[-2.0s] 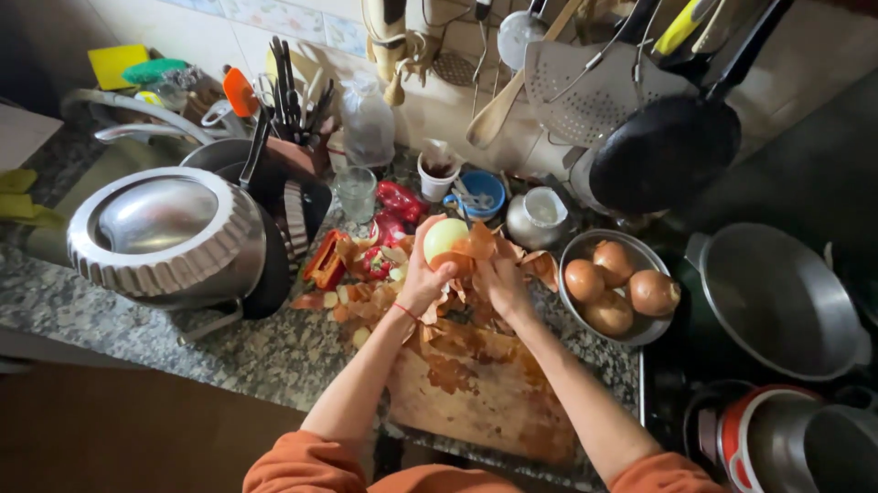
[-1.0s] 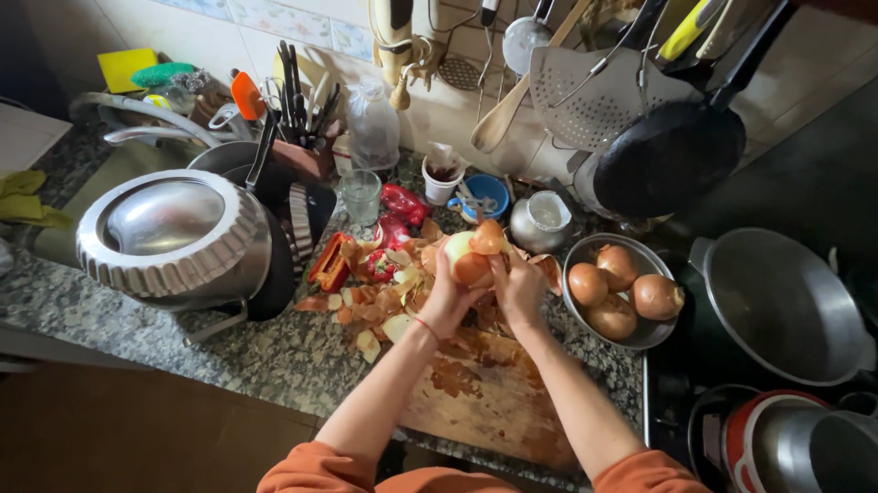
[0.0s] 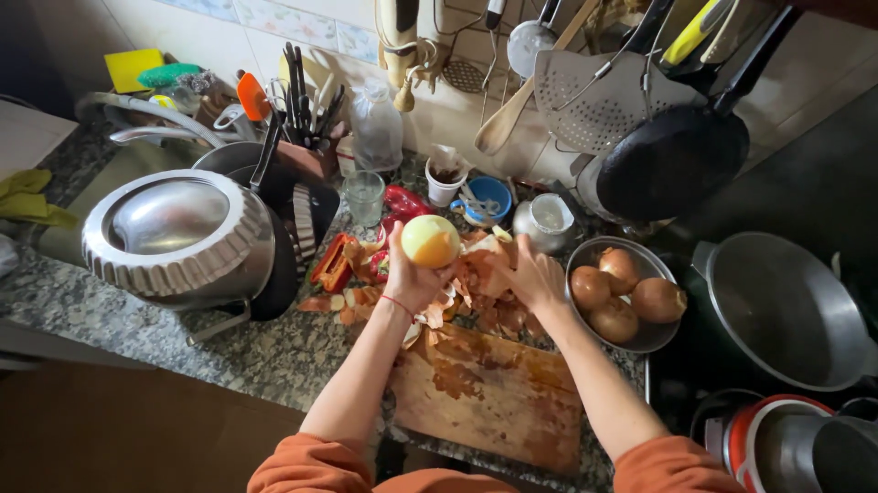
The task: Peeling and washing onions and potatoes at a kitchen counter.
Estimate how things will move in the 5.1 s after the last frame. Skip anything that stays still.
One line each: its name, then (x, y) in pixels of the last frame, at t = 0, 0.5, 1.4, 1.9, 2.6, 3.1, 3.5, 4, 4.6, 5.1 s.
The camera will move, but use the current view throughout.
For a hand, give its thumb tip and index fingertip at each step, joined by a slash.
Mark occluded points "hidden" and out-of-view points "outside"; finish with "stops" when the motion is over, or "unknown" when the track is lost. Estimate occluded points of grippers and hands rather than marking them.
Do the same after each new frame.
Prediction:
pale peeled onion: (429, 242) (449, 244) (427, 237) (453, 306) (491, 391) (499, 393) stops
small kitchen knife: (505, 238) (488, 220) (504, 241) (525, 285) (552, 402) (531, 400) (525, 398) (518, 394) stops
left hand: (394, 222)/(433, 224) (416, 220)/(461, 228) (392, 222)/(433, 228) (453, 306)/(446, 285) (504, 419)/(481, 363) (482, 418)/(507, 368) (477, 411)/(503, 366) (481, 414)/(509, 370) stops
right hand: (488, 257)/(519, 243) (479, 240)/(496, 247) (496, 257)/(511, 270) (530, 307)/(530, 287) (567, 426)/(566, 413) (547, 415)/(550, 398) (541, 417)/(546, 404) (542, 415)/(542, 400) (546, 411)/(539, 400) (534, 412)/(532, 401)

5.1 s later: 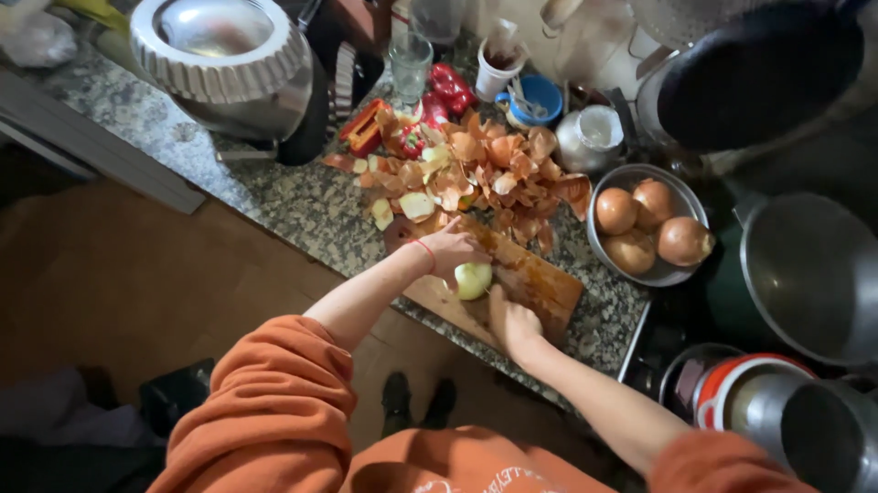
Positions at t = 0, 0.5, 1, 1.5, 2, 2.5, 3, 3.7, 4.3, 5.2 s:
pale peeled onion: (472, 278) (472, 279) (473, 278) (471, 275) (474, 276) (470, 276) (375, 181) outside outside outside
small kitchen knife: (494, 286) (494, 293) (491, 293) (488, 293) (491, 293) (537, 328) (486, 280) hidden hidden hidden
left hand: (448, 295)/(490, 265) (444, 313)/(498, 269) (453, 309)/(501, 272) (457, 315)/(501, 269) (458, 308)/(500, 270) (453, 305)/(498, 269) (380, 192)/(371, 154) outside outside outside
right hand: (499, 311)/(501, 301) (491, 310)/(497, 299) (487, 306)/(493, 295) (481, 305)/(491, 296) (481, 307)/(492, 297) (545, 351)/(555, 344) (503, 303)/(508, 292) outside outside outside

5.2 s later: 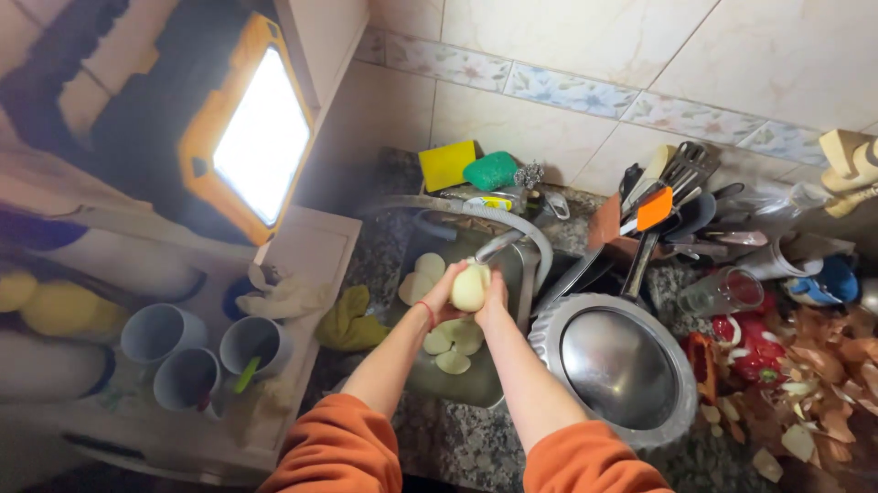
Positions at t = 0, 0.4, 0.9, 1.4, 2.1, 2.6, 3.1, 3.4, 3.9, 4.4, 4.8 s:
pale peeled onion: (471, 288) (470, 279) (464, 274) (463, 274) (465, 268) (465, 271) (471, 263) (473, 270) (472, 270) (476, 286) (478, 294)
left hand: (463, 262)/(477, 274) (453, 247)/(451, 261) (463, 257)/(459, 260) (465, 256)/(458, 256) (461, 254)/(455, 252) (456, 254)/(456, 257) (459, 253)/(460, 254) (460, 254)/(460, 253) (463, 262)/(467, 262) (470, 270)/(468, 268) (474, 286)/(466, 278)
right hand: (497, 265)/(477, 265) (493, 262)/(486, 263) (470, 259)/(488, 255) (479, 264)/(479, 261) (474, 259)/(487, 257) (471, 257)/(482, 253) (468, 264)/(479, 259) (471, 271)/(486, 261) (464, 272)/(488, 257) (481, 284)/(494, 277) (484, 291)/(485, 287)

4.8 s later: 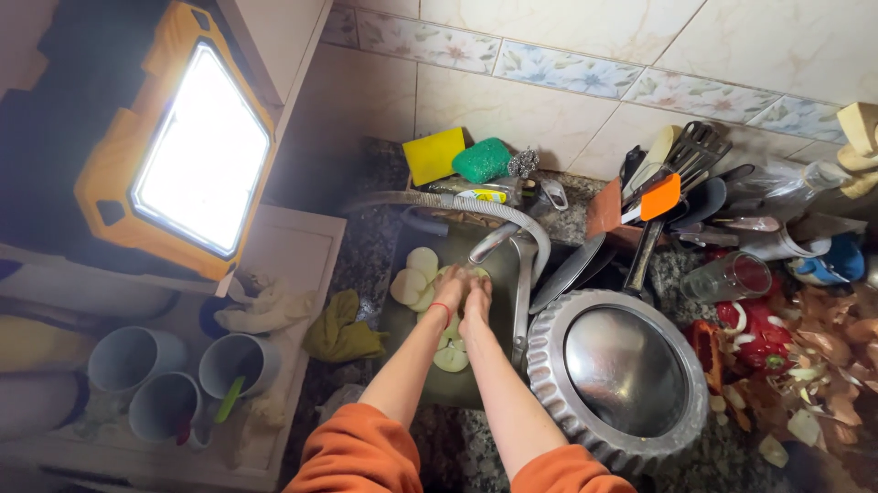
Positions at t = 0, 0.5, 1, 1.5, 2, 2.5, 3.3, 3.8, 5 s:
left hand: (467, 272)/(458, 262) (458, 269)/(469, 267) (473, 270)/(465, 251) (594, 219)/(596, 191) (551, 236)/(558, 196) (549, 248)/(561, 210) (877, 379)/outside outside outside
right hand: (476, 276)/(478, 271) (466, 269)/(462, 262) (466, 282)/(464, 270) (675, 271)/(680, 243) (590, 241)/(593, 203) (569, 240)/(567, 208) outside outside outside

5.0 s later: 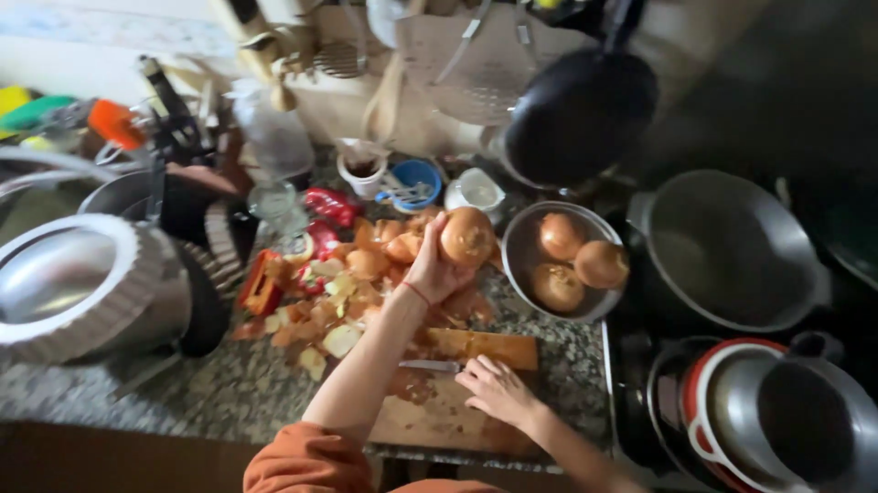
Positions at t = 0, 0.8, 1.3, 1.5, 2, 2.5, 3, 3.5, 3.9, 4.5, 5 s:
brown-skinned onion: (466, 237) (386, 255) (385, 262) (384, 264) (379, 265) (374, 268) (373, 259) (381, 271) (389, 270) (381, 252) (369, 253)
small kitchen knife: (446, 367) (450, 267) (408, 239) (408, 238) (402, 243) (422, 263) (414, 238) (410, 256) (407, 272) (401, 298) (425, 218)
left hand: (444, 215)/(475, 226) (355, 235)/(388, 232) (360, 242)/(390, 242) (361, 241)/(390, 243) (359, 252)/(370, 243) (378, 288)/(363, 229) (399, 284)/(352, 232) (377, 279)/(370, 249) (374, 259)/(383, 251) (355, 239)/(362, 240) (325, 234)/(370, 237)
right hand: (465, 402)/(460, 380) (452, 291)/(449, 284) (376, 283)/(398, 234) (379, 284)/(408, 234) (384, 277)/(401, 253) (409, 264)/(423, 280) (413, 252)/(410, 265) (394, 255)/(404, 248) (393, 264)/(411, 259) (382, 308)/(397, 301) (396, 259)/(430, 241)

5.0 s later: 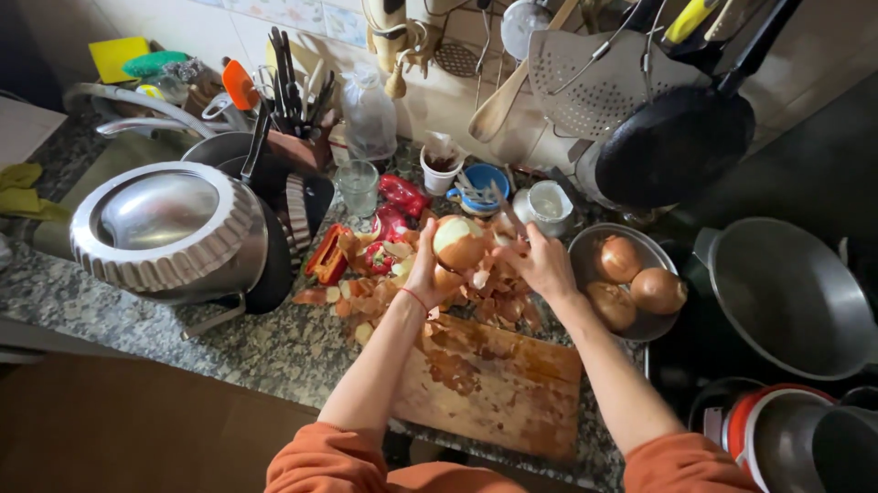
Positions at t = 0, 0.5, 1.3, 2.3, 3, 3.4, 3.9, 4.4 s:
brown-skinned onion: (460, 242) (471, 250) (469, 245) (469, 251) (472, 246) (443, 242) (464, 254) (474, 261)
small kitchen knife: (513, 219) (491, 241) (486, 258) (510, 231) (478, 271) (520, 260) (522, 227) (490, 244)
left hand: (426, 217)/(464, 227) (452, 220)/(483, 233) (451, 223)/(484, 236) (441, 231)/(471, 235) (454, 227)/(478, 238) (408, 226)/(451, 229) (439, 233)/(467, 237) (456, 236)/(483, 251)
right hand: (494, 252)/(522, 241) (482, 258)/(499, 256) (479, 269)/(494, 271) (498, 253)/(510, 251) (476, 276)/(487, 275) (509, 273)/(517, 268) (506, 249)/(532, 244) (482, 268)/(498, 262)

